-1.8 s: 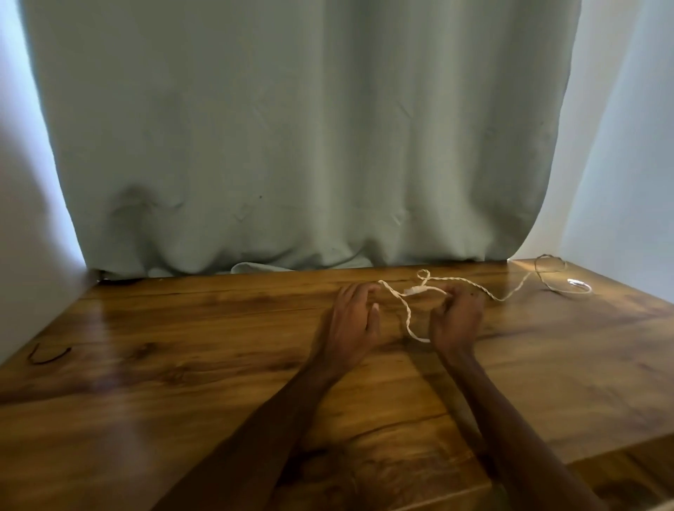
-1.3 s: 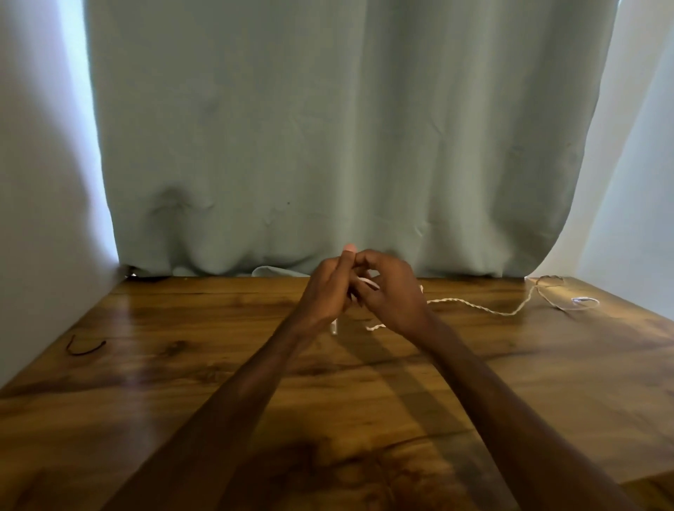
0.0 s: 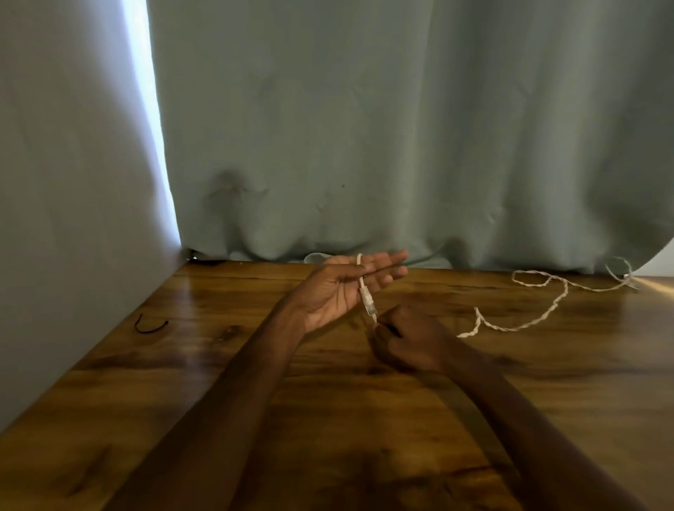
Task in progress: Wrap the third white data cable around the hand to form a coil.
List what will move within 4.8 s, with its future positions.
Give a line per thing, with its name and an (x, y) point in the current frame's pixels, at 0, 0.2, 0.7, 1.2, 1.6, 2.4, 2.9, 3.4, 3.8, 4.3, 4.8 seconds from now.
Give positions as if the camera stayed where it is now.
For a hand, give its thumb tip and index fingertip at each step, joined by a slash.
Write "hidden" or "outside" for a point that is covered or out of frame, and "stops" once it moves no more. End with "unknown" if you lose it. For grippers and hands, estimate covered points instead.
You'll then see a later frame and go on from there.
white twisted data cable: (495, 327) (493, 327) (500, 327) (525, 324) (565, 338) (491, 306) (506, 325) (554, 370) (454, 304) (442, 310) (389, 302)
left hand: (373, 268)/(393, 261) (362, 285)/(384, 270) (374, 302)/(395, 279) (386, 323)/(398, 332) (405, 277)/(410, 323) (376, 268)/(388, 277) (383, 299)/(393, 302) (411, 276)/(410, 311) (402, 269)/(432, 274) (360, 266)/(374, 266) (401, 275)/(413, 317)
right hand: (375, 327)/(384, 348) (370, 337)/(381, 357) (382, 340)/(379, 357) (391, 322)/(388, 336) (404, 291)/(401, 289) (373, 326)/(368, 334) (395, 325)/(378, 322) (407, 285)/(397, 284) (387, 322)/(390, 346) (369, 334)/(365, 354) (402, 296)/(405, 292)

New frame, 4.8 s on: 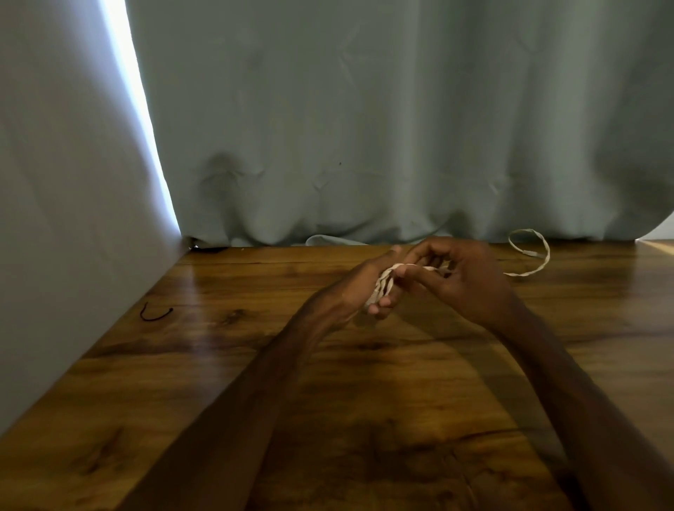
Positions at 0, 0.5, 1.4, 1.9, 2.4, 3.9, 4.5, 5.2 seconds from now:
white twisted data cable: (390, 276) (396, 255) (359, 258) (355, 256) (380, 271) (362, 270) (368, 272) (396, 280)
left hand: (401, 248)/(415, 290) (412, 236)/(408, 261) (351, 220)/(361, 226) (378, 259)/(371, 285) (390, 247)/(390, 289) (369, 249)/(379, 243) (373, 279)/(374, 298) (419, 257)/(423, 304)
right hand: (403, 269)/(406, 264) (420, 252)/(403, 249) (371, 312)/(370, 323) (385, 302)/(368, 295) (413, 258)/(401, 250) (380, 305)/(382, 313) (389, 292)/(374, 278) (424, 249)/(410, 234)

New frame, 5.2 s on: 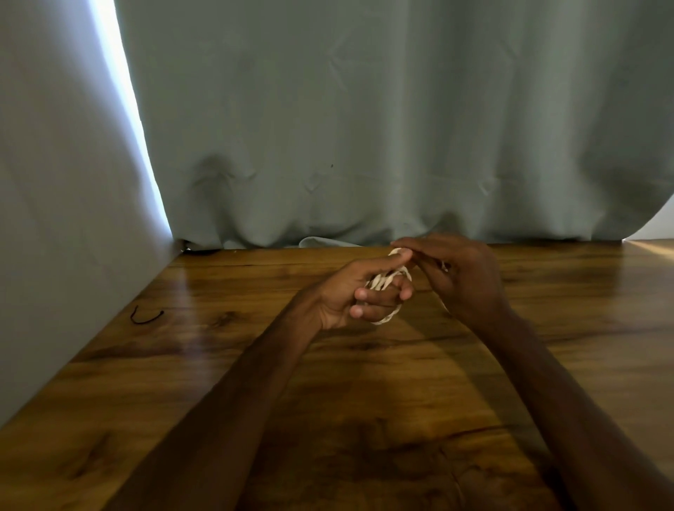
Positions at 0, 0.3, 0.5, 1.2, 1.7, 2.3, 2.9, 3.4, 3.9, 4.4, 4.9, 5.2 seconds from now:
white twisted data cable: (385, 280) (384, 272) (368, 270) (330, 263) (343, 283) (380, 280) (368, 275) (352, 263) (362, 266) (370, 272) (380, 280) (378, 297)
left hand: (408, 257)/(412, 304) (401, 243)/(429, 256) (381, 231)/(413, 227) (340, 238)/(354, 238) (358, 267)/(373, 277) (395, 259)/(395, 296) (375, 224)/(362, 266) (345, 219)/(344, 255) (360, 226)/(353, 267) (373, 232)/(362, 277) (362, 231)/(366, 272) (385, 258)/(381, 293)
right hand: (413, 250)/(399, 235) (391, 268)/(379, 271) (373, 296)/(370, 311) (365, 303)/(374, 319) (391, 262)/(387, 264) (415, 244)/(407, 243) (385, 290)/(373, 300) (368, 293)/(351, 290) (382, 266)/(358, 292) (377, 273)/(356, 288) (384, 282)/(379, 291) (393, 308)/(393, 296)

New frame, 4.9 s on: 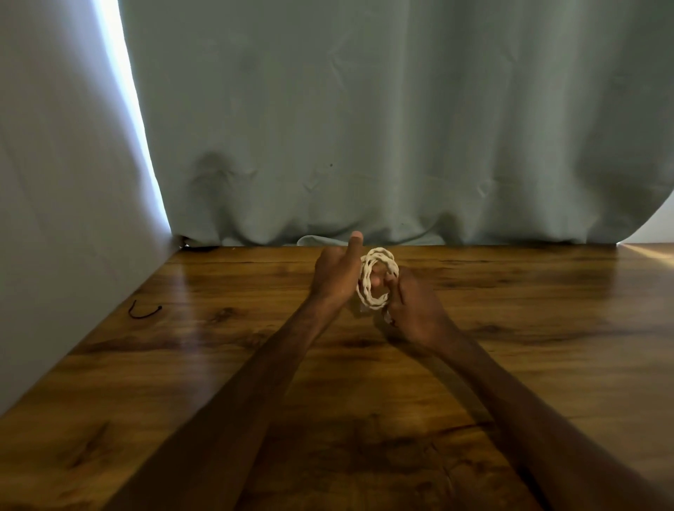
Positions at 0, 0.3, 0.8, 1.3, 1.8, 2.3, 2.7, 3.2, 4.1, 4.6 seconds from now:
white twisted data cable: (377, 278) (374, 295) (374, 284) (374, 280) (392, 281) (389, 278) (386, 276) (369, 267) (375, 281) (372, 289)
left hand: (359, 230)/(363, 270) (382, 257)/(378, 291) (369, 244)/(371, 274) (365, 241)/(369, 267) (383, 240)/(382, 276) (378, 236)/(370, 275) (378, 237)/(370, 269) (352, 229)/(350, 260) (366, 243)/(374, 277) (373, 252)/(373, 285)
right hand: (381, 280)/(376, 289) (390, 306)/(389, 295) (398, 268)/(387, 280) (400, 277)/(389, 271) (401, 281)/(394, 272) (406, 270)/(387, 272) (385, 281)/(370, 283) (381, 282)/(372, 286) (382, 281)/(374, 277) (379, 285)/(377, 283)

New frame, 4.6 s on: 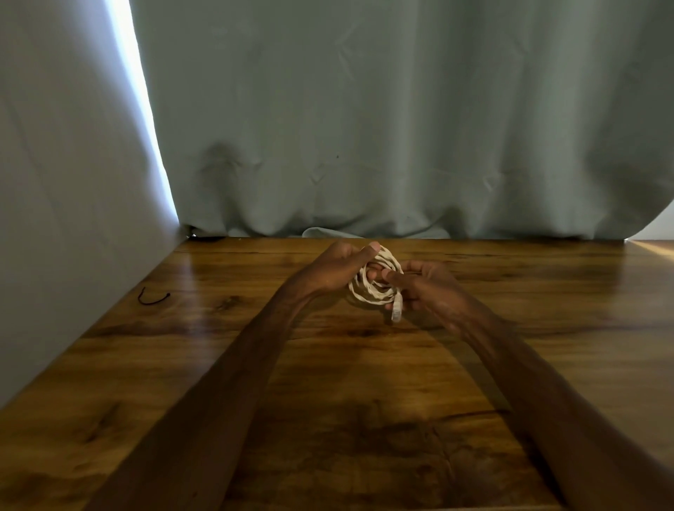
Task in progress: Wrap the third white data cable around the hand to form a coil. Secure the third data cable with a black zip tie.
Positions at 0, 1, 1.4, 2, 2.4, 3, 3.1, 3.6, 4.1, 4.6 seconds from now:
white twisted data cable: (377, 279) (368, 281) (315, 279) (283, 286) (229, 233) (173, 229) (179, 232) (271, 259) (323, 271) (318, 270)
black zip tie: (152, 303) (152, 303) (152, 303) (152, 303) (151, 304) (149, 305) (163, 309) (310, 276) (336, 251) (313, 274)
left hand: (378, 243)/(378, 275) (384, 246)/(381, 268) (321, 246)/(322, 267) (287, 253)/(290, 274) (215, 207)/(222, 226) (145, 206)/(161, 227) (153, 208)/(167, 230) (260, 231)/(268, 249) (306, 241)/(325, 247) (302, 238)/(320, 247)
right hand: (384, 276)/(382, 273) (376, 277)/(377, 267) (330, 276)/(328, 262) (296, 269)/(276, 278) (274, 256)/(268, 263) (158, 306)/(152, 306) (175, 301)/(172, 305) (326, 281)/(318, 280) (343, 272)/(338, 267) (323, 287)/(313, 283)

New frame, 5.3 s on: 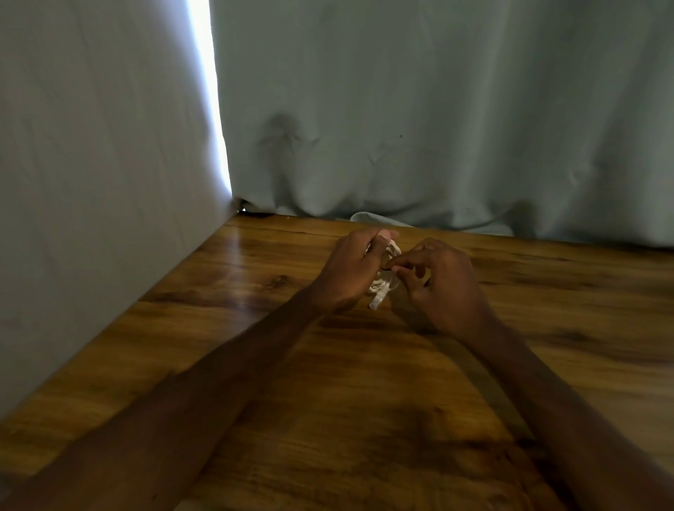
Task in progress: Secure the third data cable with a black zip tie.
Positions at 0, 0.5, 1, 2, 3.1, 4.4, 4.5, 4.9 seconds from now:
white twisted data cable: (385, 274) (389, 274) (393, 280) (388, 283) (394, 283) (383, 284) (382, 284) (379, 288)
black zip tie: (388, 266) (399, 232) (404, 243) (408, 253) (406, 243) (399, 252) (397, 254) (392, 258)
left hand: (384, 228)/(397, 231) (386, 232)/(401, 240) (399, 236)/(405, 243) (403, 254)/(404, 258) (414, 244)/(410, 244) (403, 243)/(404, 246) (402, 242)/(405, 249) (401, 246)/(404, 257)
right hand: (397, 270)/(387, 263) (411, 261)/(400, 249) (408, 244)/(415, 233) (420, 257)/(411, 247) (421, 245)/(420, 235) (417, 246)/(415, 230) (416, 247)/(412, 231) (411, 251)/(406, 239)

